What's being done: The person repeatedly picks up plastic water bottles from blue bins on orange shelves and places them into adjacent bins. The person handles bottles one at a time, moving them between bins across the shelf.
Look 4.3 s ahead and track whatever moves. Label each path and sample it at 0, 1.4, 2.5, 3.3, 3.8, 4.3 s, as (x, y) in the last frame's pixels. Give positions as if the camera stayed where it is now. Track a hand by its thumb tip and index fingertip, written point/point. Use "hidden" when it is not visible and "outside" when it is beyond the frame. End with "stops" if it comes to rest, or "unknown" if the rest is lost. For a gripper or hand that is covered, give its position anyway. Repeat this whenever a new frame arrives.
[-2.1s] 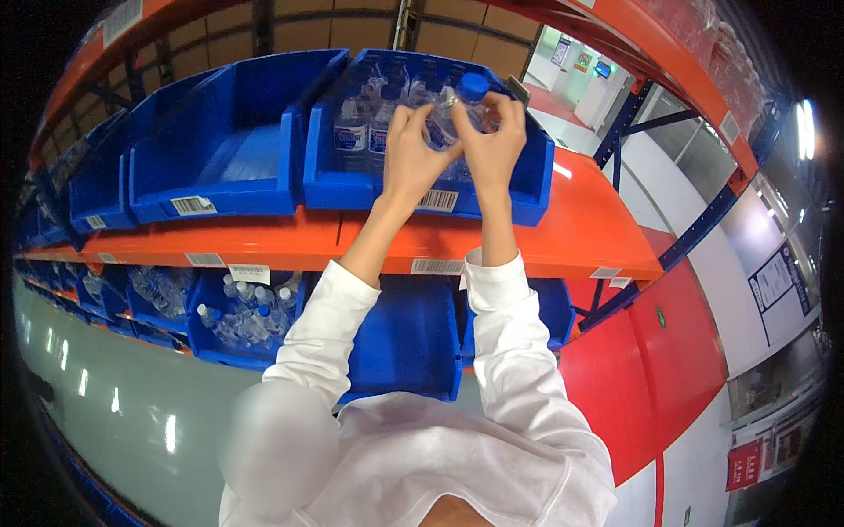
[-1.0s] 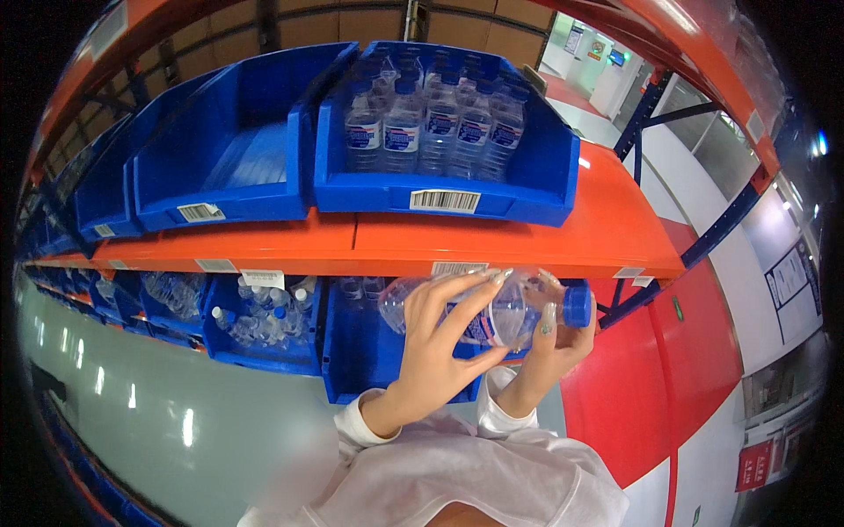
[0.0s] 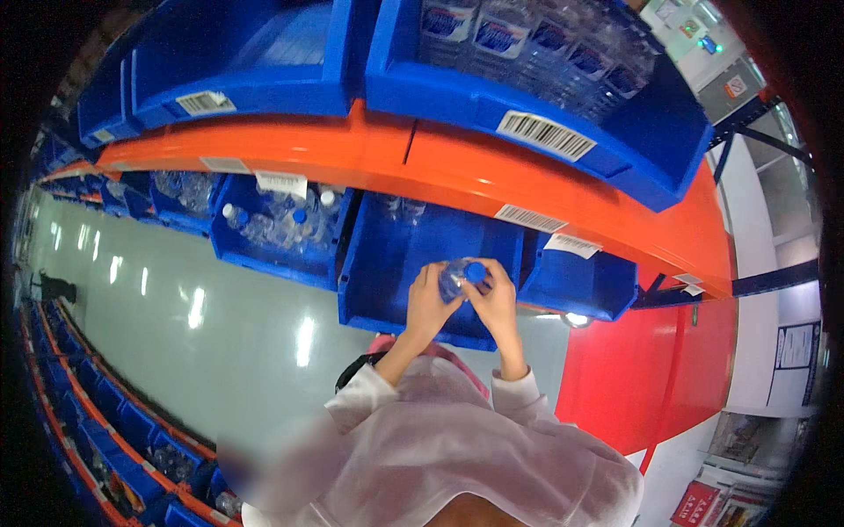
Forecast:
clear water bottle with blue cap: (456, 279) (433, 217) hidden (433, 210) stops
clear water bottle with blue cap: (501, 33) (501, 33) (501, 33) (500, 21) (624, 73) (500, 279)
left hand: (461, 294)/(445, 268) (432, 229)/(427, 224) (511, 156)/(510, 111) (520, 53)/outside (665, 116)/(656, 30) (557, 302)/(456, 269)
right hand: (463, 280)/(473, 262) (442, 211)/(445, 200) (539, 139)/(548, 104) (525, 2)/outside (679, 100)/(711, 90) (508, 349)/(605, 305)

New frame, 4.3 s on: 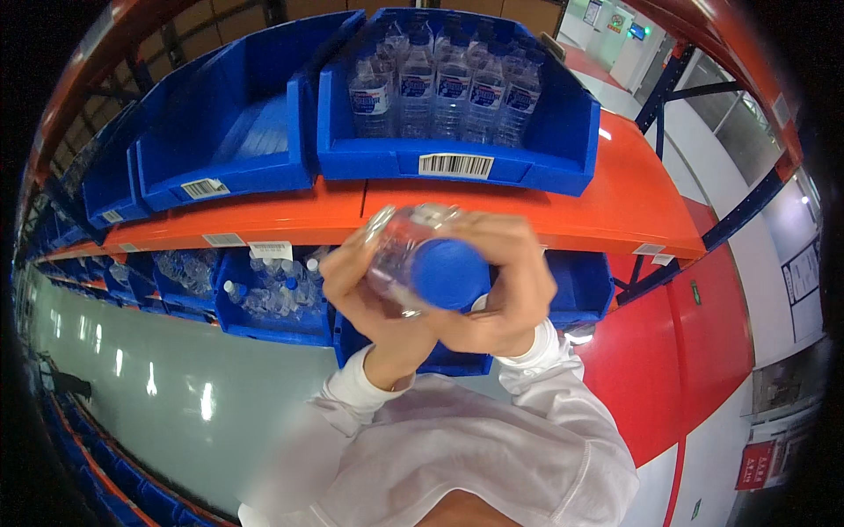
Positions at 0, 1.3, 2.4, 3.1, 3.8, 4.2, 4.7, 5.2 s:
clear water bottle with blue cap: (415, 261) (439, 266) (438, 281) hidden hidden hidden hidden (430, 264)
clear water bottle with blue cap: (371, 100) (371, 100) (371, 100) (371, 100) (356, 88) (353, 51) (277, 263) (411, 322)
left hand: (466, 270)/(369, 245) (450, 278)/(447, 278) (430, 287)/(441, 286) (400, 171)/(407, 152) (399, 116)/(346, 86) (426, 80)/(354, 32) (402, 285)/(348, 239) (437, 335)/(414, 311)
right hand: (418, 293)/(451, 234) (448, 257)/(456, 237) (436, 271)/(437, 261) (419, 155)/(408, 122) (373, 61)/(374, 40) (406, 20)/outside (416, 298)/(482, 203) (438, 315)/(440, 294)

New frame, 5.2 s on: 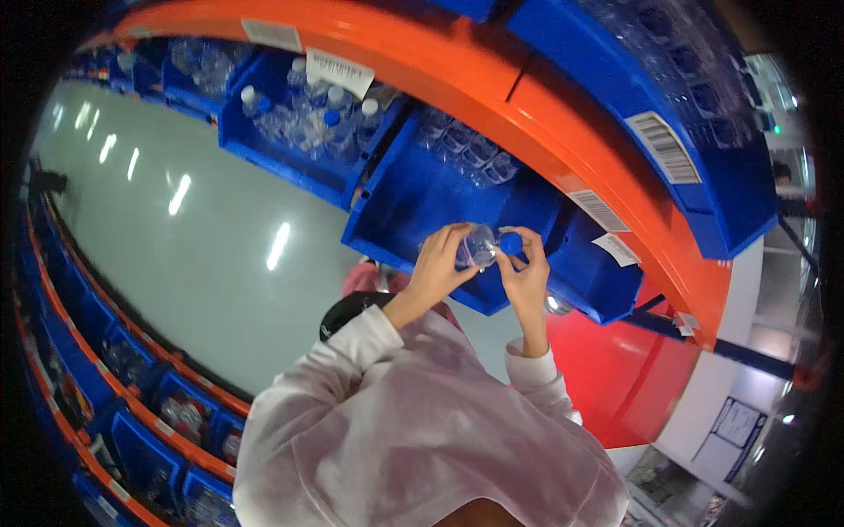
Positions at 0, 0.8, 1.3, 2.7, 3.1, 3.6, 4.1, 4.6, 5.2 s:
clear water bottle with blue cap: (472, 248) (521, 191) stops
clear water bottle with blue cap: hidden hidden hidden (735, 135) (797, 276) (604, 299) (474, 204) (426, 159) (426, 152)
left hand: (479, 265)/(471, 227) (500, 196)/(506, 197) (500, 193)/(503, 195) (713, 139)/(721, 114) (748, 255)/(804, 234) (562, 306)/(611, 268) (464, 225)/(469, 184) (428, 171)/(412, 153) (424, 172)/(412, 161)
right hand: (497, 249)/(513, 229) (537, 187)/(544, 175) (527, 186)/(536, 171) (742, 115)/(764, 120) (798, 319)/(817, 335) (603, 353)/(644, 351) (491, 230)/(514, 220) (427, 167)/(441, 152) (410, 149)/(423, 134)

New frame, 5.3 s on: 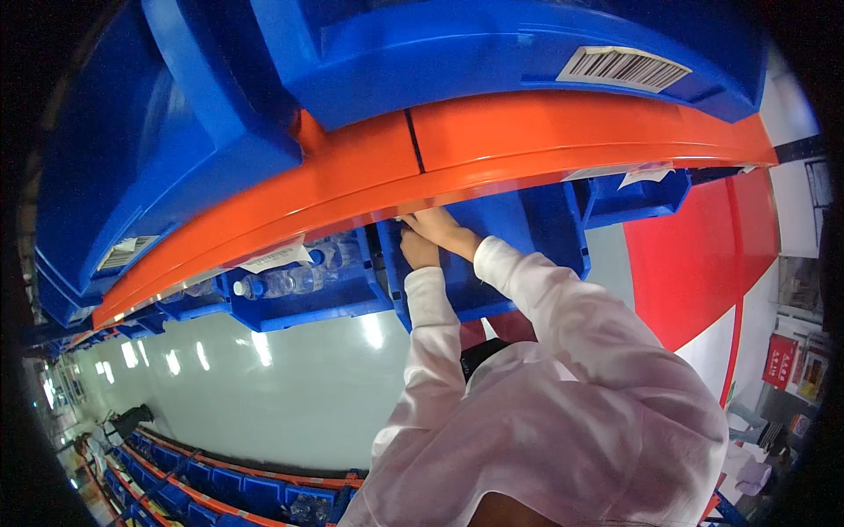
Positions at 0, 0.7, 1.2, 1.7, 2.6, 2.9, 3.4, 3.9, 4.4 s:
clear water bottle with blue cap: hidden hidden hidden outside outside hidden (666, 377) (465, 234) (444, 222)
left hand: (427, 220)/(410, 217) (445, 251)/(432, 253) (446, 261)/(437, 274) (693, 194)/(682, 176) (673, 401)/(682, 394) (698, 232)/(772, 172) (588, 339)/(602, 304) (472, 240)/(442, 227) (424, 217)/(444, 213)
right hand: (398, 218)/(396, 195) (426, 340)/(399, 339) (420, 463)/(380, 469) unknown

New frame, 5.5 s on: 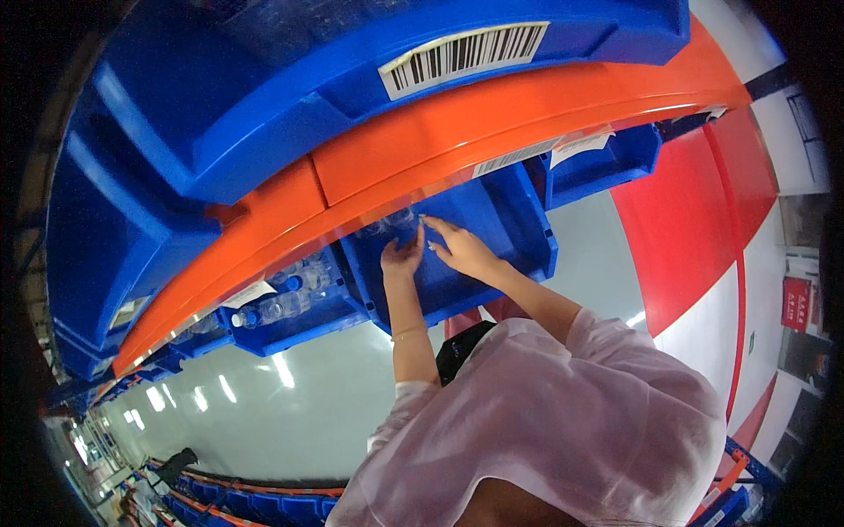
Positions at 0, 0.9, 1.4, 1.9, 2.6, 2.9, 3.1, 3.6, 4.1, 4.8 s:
clear water bottle with blue cap: hidden outside hidden (670, 406) (441, 222) (429, 209) (421, 214) (415, 209) (425, 207) (425, 207)
left hand: (393, 234)/(411, 223) outside unknown

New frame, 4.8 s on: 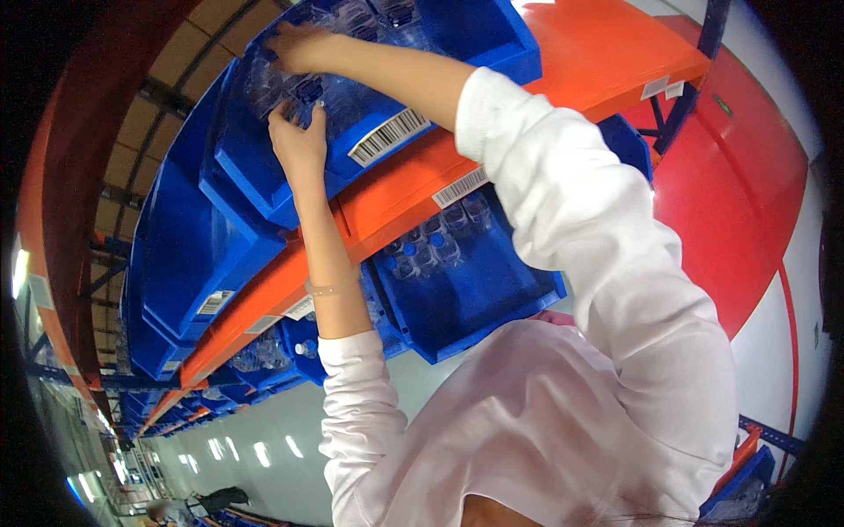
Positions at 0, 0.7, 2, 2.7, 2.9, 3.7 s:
clear water bottle with blue cap: (303, 92) (351, 58) (467, 244) (464, 242) (463, 242) (408, 222)
left hand: (318, 102)/(285, 105) (374, 98)/(278, 70) (457, 258)/(481, 249) (457, 256)/(473, 245) (462, 260)/(479, 249) (357, 194)/(344, 164)
right hand: (274, 70)/(272, 43) outside (469, 247)/(464, 229) (463, 242)/(460, 220) (465, 245)/(465, 220) (373, 178)/(339, 155)

